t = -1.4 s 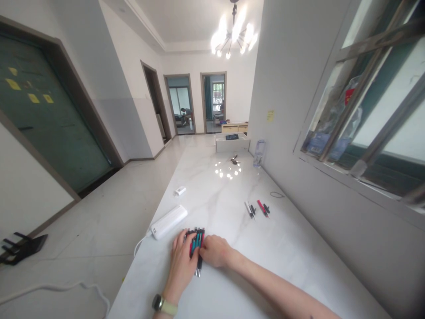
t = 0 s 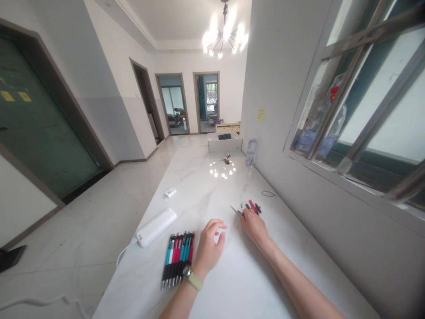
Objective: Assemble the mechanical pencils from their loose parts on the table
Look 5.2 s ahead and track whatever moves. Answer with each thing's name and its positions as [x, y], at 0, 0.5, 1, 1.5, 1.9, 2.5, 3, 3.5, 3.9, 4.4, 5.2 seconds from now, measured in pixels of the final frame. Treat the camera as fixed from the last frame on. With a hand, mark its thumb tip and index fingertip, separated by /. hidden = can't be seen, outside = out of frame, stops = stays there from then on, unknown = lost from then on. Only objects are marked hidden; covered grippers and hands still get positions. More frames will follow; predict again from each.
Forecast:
white pencil barrel with black clicker: [242, 210] [217, 218] [210, 220] [211, 221] [209, 220] [228, 237] [227, 238] [222, 236] [215, 229] [198, 220] [215, 228]
thin white refill tube: [237, 213] [237, 213] [237, 213] [237, 213] [237, 213] [237, 213] [237, 213] [228, 223] [221, 232] [211, 244] [233, 220]
left hand: [222, 233]/[228, 229] [215, 222]/[210, 212] [210, 218]/[204, 212] [209, 219]/[204, 215] [209, 219]/[205, 214] [228, 235]/[228, 229] [228, 234]/[229, 229] [224, 232]/[222, 225] [216, 225]/[214, 220] [198, 216]/[193, 211] [224, 230]/[227, 230]
right hand: [245, 216]/[244, 218] [226, 223]/[224, 226] [222, 228]/[222, 233] [220, 229]/[222, 236] [221, 233]/[221, 237] [248, 216]/[244, 211] [246, 224]/[242, 215] [240, 241]/[237, 242] [238, 233]/[234, 235] [246, 222]/[239, 223] [236, 216]/[234, 219]

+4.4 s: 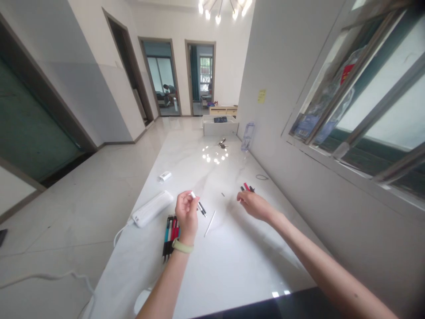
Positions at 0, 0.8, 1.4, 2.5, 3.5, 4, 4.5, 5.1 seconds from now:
white pencil barrel with black clicker: [198, 202] [214, 209] [225, 214] [223, 214] [209, 219] [211, 220] [212, 220] [216, 214]
thin white refill tube: [210, 223] [233, 201] [233, 203] [230, 205] [213, 201] [214, 201] [216, 200] [224, 203]
left hand: [197, 198]/[192, 193] [222, 210]/[224, 210] [226, 211]/[228, 212] [226, 210]/[227, 213] [213, 201]/[215, 204] unknown
right hand: [242, 203]/[235, 204] [234, 198]/[232, 200] [229, 204]/[228, 211] [228, 205]/[229, 211] [221, 202]/[220, 203] [216, 204]/[218, 211] [218, 204]/[217, 207] [230, 193]/[228, 194]

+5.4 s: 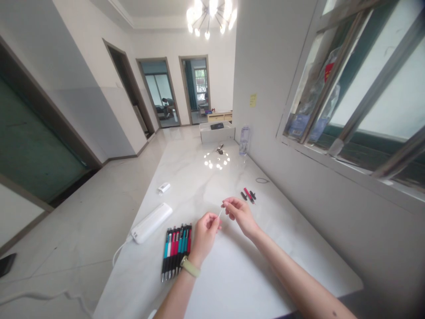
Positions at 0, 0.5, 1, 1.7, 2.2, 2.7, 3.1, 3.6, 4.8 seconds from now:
white pencil barrel with black clicker: [216, 224] [217, 223] [215, 235] [216, 236] [215, 235] [216, 226] hidden hidden hidden
right hand: [226, 202]/[223, 204] [222, 206]/[223, 211] [223, 206]/[225, 210] [223, 206]/[225, 210] [222, 205]/[225, 209] [222, 206]/[223, 210] [221, 206]/[223, 212] stops

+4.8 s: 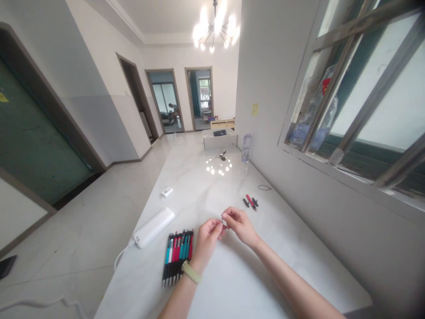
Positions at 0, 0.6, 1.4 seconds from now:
right hand: [223, 214]/[224, 220] [249, 200]/[247, 200] [248, 206]/[246, 208]

